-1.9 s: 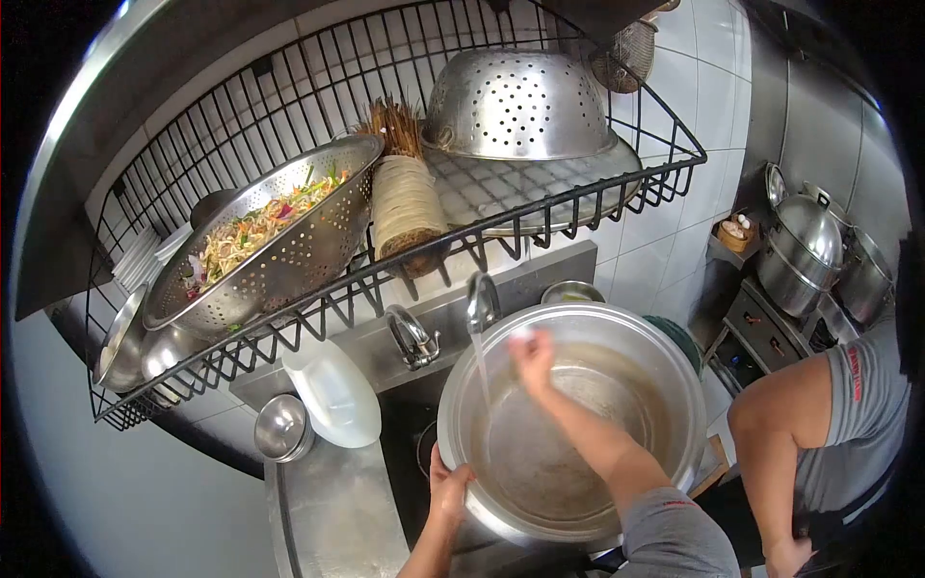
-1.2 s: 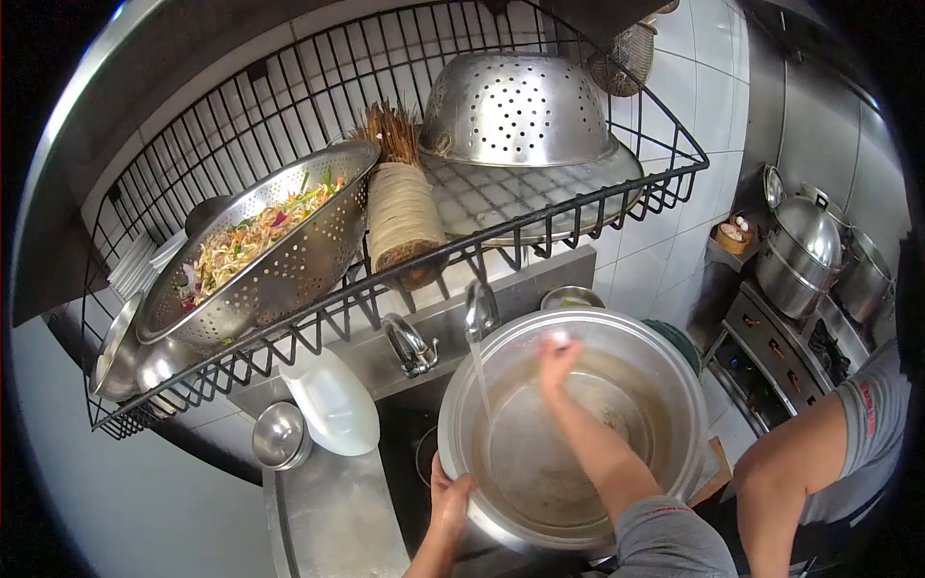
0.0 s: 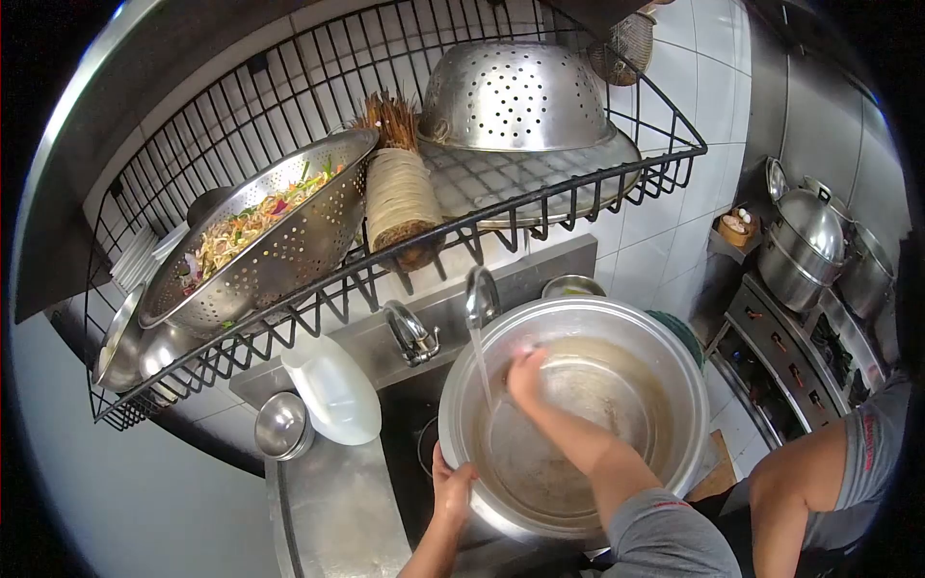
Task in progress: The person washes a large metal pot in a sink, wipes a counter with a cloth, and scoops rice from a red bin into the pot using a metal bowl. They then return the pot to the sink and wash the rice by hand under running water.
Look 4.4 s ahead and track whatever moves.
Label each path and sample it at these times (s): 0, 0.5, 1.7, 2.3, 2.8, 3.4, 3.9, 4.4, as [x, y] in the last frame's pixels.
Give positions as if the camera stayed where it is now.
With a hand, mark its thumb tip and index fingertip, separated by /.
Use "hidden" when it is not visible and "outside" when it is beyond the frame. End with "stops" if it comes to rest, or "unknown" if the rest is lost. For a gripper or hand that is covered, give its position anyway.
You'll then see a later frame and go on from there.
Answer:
left hand: [474, 469]/[458, 437] [475, 469]/[458, 436] [472, 463]/[454, 430] [471, 465]/[451, 432] [470, 464]/[452, 432] [471, 464]/[455, 431] [470, 463]/[455, 429] [464, 438]/[446, 413]
right hand: [512, 358]/[520, 356] [474, 368]/[486, 365] [655, 371]/[631, 363] [646, 480]/[638, 479] [561, 382]/[559, 378] [556, 386]/[554, 382] [508, 497]/[515, 499] [663, 438]/[667, 426]

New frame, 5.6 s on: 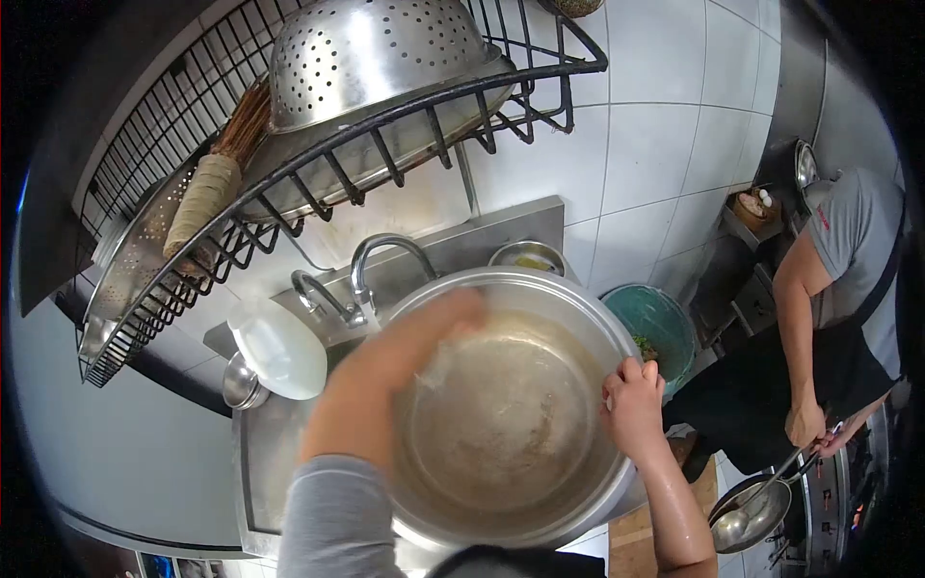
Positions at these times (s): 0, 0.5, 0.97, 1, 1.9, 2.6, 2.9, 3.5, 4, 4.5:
large metal pot: [506, 410] [493, 411] [493, 414] [492, 413] [490, 420] [517, 433] [537, 422] [478, 444] [468, 483] [297, 556]
left hand: [484, 329]/[478, 326] [421, 364]/[413, 368] [480, 338]/[471, 333] [496, 343]/[484, 333] [557, 478]/[565, 453] [425, 399]/[424, 400] [507, 437]/[510, 424] [485, 437]/[511, 441] [440, 471]/[442, 473] [238, 547]/[257, 550]
right hand: [611, 405]/[611, 393] [611, 406]/[611, 394] [607, 405]/[607, 394] [607, 404]/[607, 393] [613, 396]/[613, 389] [665, 324]/[680, 317] [453, 248]/[456, 233] [310, 272]/[305, 253] [357, 377]/[409, 218] [272, 457]/[291, 388]

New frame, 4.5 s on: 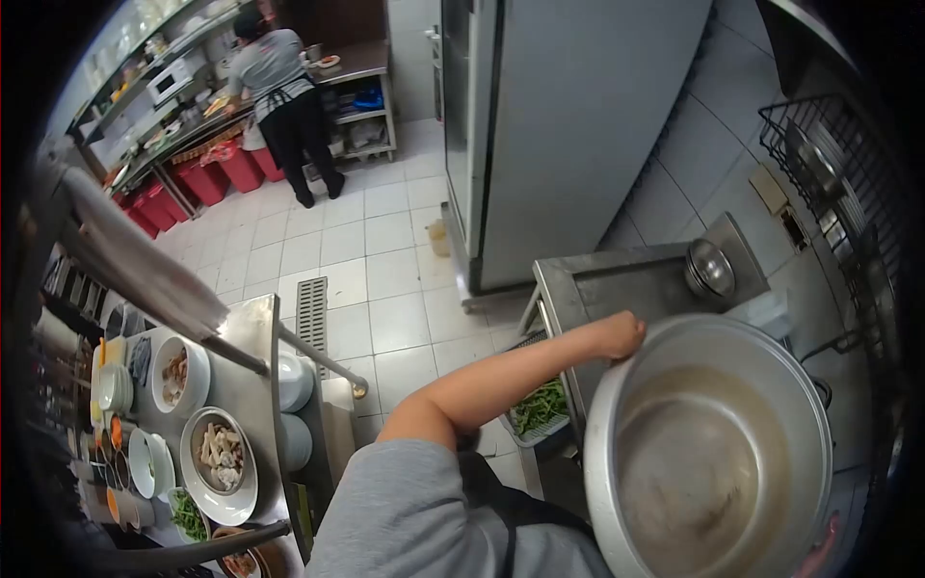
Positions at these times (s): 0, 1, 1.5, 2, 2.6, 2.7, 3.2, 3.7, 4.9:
large metal pot: [708, 455] [370, 249] [299, 199] [253, 202] [225, 179] [222, 182] [201, 179] [180, 193] [140, 210]
small white object: hidden [462, 235] [349, 163] [350, 150] hidden hidden hidden [234, 150] [188, 82]
left hand: [644, 328]/[629, 343] [275, 182]/[281, 196] [224, 192]/[226, 205] [198, 189]/[200, 200] [173, 189]/[176, 198] [171, 194]/[174, 203] [160, 190]/[162, 197] [140, 211]/[143, 218] [112, 223]/[113, 230]
right hand: [834, 516]/[837, 498] [450, 238]/[457, 233] [338, 173]/[342, 172] [344, 160]/[347, 164] [338, 162]/[346, 158] [320, 156]/[327, 151] [320, 156]/[327, 152] [234, 153]/[237, 148] [188, 85]/[189, 80]

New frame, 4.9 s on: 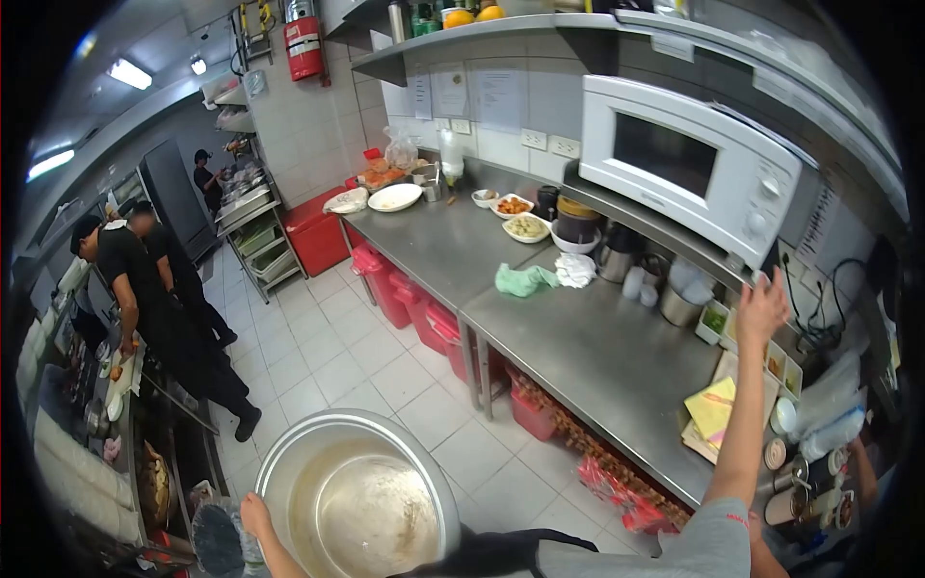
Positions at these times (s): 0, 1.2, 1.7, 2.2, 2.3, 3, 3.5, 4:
large metal pot: [357, 503] [314, 361] [330, 258] [410, 233] [420, 232] [437, 231] stops
green cloth: [525, 279] [400, 255] [387, 256] [477, 271] [498, 280] [654, 455] [597, 365] [597, 365]
left hand: [249, 495]/[251, 500] [239, 337]/[239, 349] [276, 226]/[275, 234] [381, 182]/[378, 190] [396, 182]/[389, 191] [413, 186]/[397, 194] [381, 187]/[380, 194] [299, 378]/[302, 383]
right hand: [750, 287]/[764, 275] [408, 258]/[412, 251] [392, 254]/[389, 245] [457, 272]/[463, 264] [484, 282]/[490, 275] [650, 444]/[657, 447] [540, 310]/[552, 299] [417, 334]/[423, 346]

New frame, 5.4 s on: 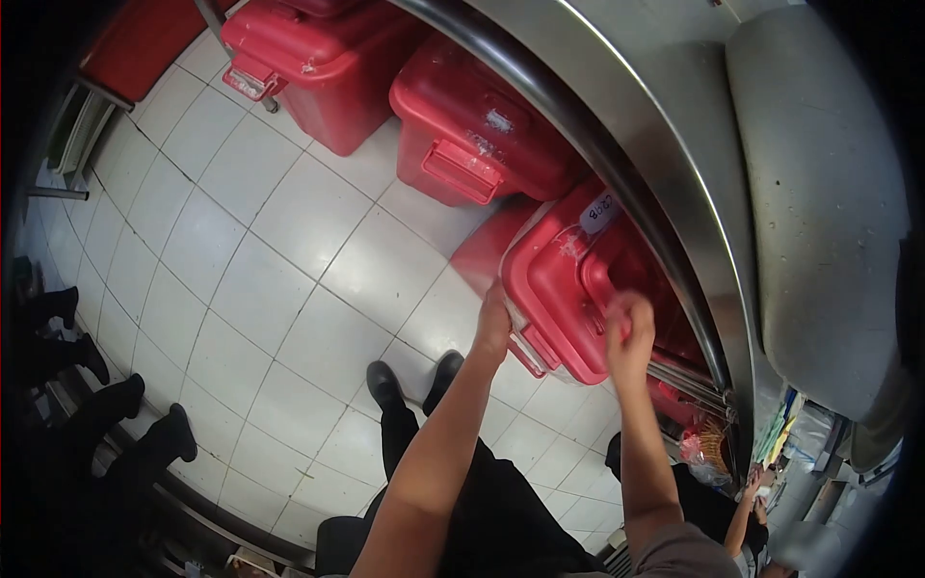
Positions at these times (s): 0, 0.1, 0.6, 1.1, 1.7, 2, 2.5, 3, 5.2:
red rice bin: [477, 144] [477, 144] [477, 144] [467, 143] [425, 194] [407, 236] stops
red bin lid with recessed hatch: [484, 113] [484, 113] [484, 113] [478, 115] [427, 173] [400, 205] [415, 226] [565, 323] [580, 301]
red bin lid with raised handle: [585, 286] [589, 287] [573, 293] [570, 299] [581, 292] [601, 305] [601, 305] hidden hidden
left hand: [494, 277]/[517, 278] [498, 276]/[519, 276] [482, 316]/[499, 321] [417, 160]/[449, 149] [324, 286]/[364, 263] [233, 288]/[265, 275] [243, 252]/[271, 244] [515, 255]/[508, 247] unknown
right hand: [606, 312]/[606, 309] [610, 279]/[612, 288] [588, 307]/[593, 313] [589, 304]/[593, 307] [608, 277]/[608, 283] [518, 338]/[529, 326] [529, 319]/[527, 293] [649, 364]/[640, 344] unknown

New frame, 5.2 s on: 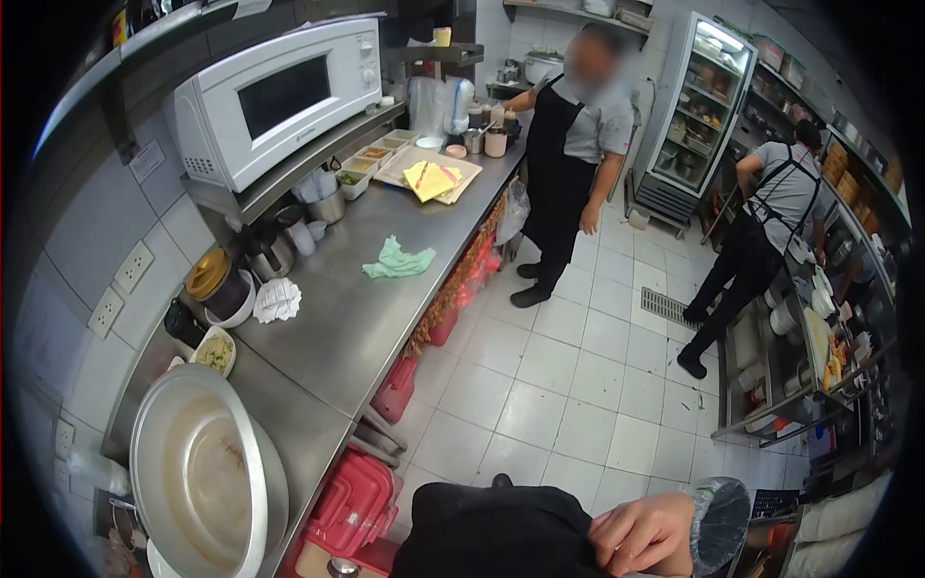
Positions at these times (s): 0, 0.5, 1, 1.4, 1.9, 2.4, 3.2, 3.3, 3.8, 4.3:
red rice bin: [340, 561] [340, 561] [340, 561] [340, 561] outside outside outside stops
small metal bowl: [343, 568] [343, 568] [343, 568] [343, 568] [343, 568] [343, 568] outside outside outside outside

